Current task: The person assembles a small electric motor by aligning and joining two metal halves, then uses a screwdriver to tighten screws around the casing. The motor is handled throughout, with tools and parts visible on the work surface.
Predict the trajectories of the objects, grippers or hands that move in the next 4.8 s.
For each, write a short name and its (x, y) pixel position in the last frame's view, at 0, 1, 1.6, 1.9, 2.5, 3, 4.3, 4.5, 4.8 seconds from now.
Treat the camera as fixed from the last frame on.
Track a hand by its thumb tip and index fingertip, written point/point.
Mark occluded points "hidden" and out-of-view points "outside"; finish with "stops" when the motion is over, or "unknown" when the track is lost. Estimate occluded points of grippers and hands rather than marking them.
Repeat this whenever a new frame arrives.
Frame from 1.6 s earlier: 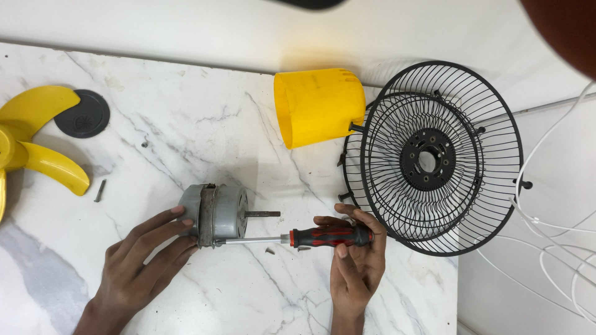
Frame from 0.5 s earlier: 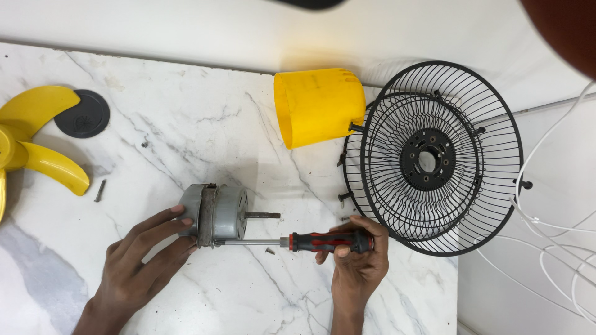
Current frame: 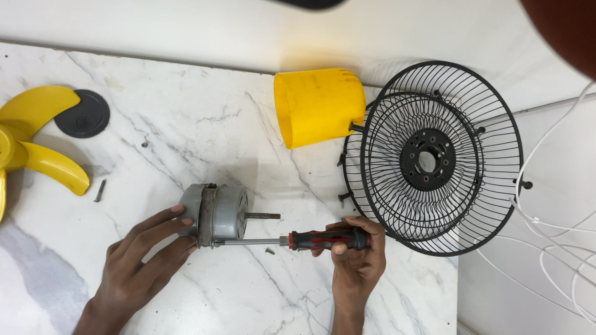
right hand: (335, 238)/(349, 219) (332, 236)/(345, 215) (334, 245)/(349, 225) (337, 235)/(348, 221) (333, 244)/(345, 228) (334, 247)/(348, 226) (331, 238)/(346, 219) (333, 236)/(344, 219) (358, 235)/(345, 222)

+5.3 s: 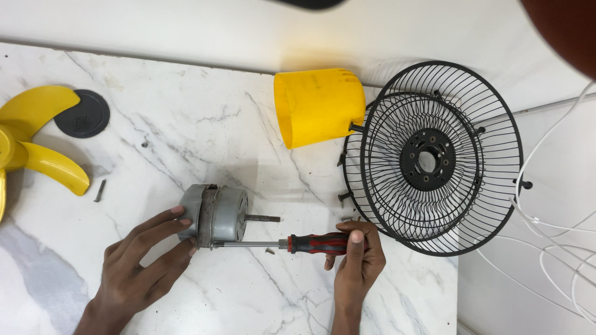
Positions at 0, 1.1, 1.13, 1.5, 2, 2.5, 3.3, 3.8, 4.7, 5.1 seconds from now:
right hand: (359, 230)/(342, 227) (354, 238)/(346, 228) (357, 233)/(344, 226) (356, 246)/(349, 230) (363, 237)/(348, 231) (351, 244)/(346, 232) (357, 240)/(346, 231) (348, 241)/(345, 228) (354, 233)/(346, 223) (364, 245)/(348, 229)

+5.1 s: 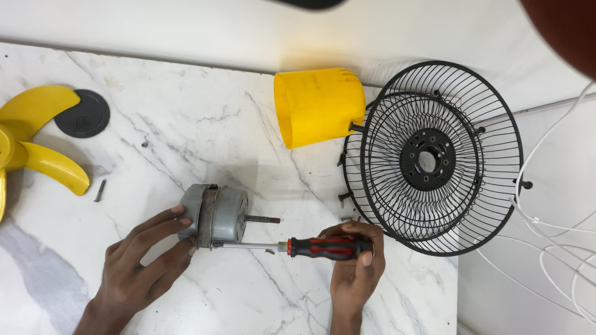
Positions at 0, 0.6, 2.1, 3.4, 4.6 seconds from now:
right hand: (364, 244)/(348, 228) (354, 230)/(347, 225) (355, 253)/(348, 238) (355, 249)/(348, 239) (363, 242)/(345, 242)

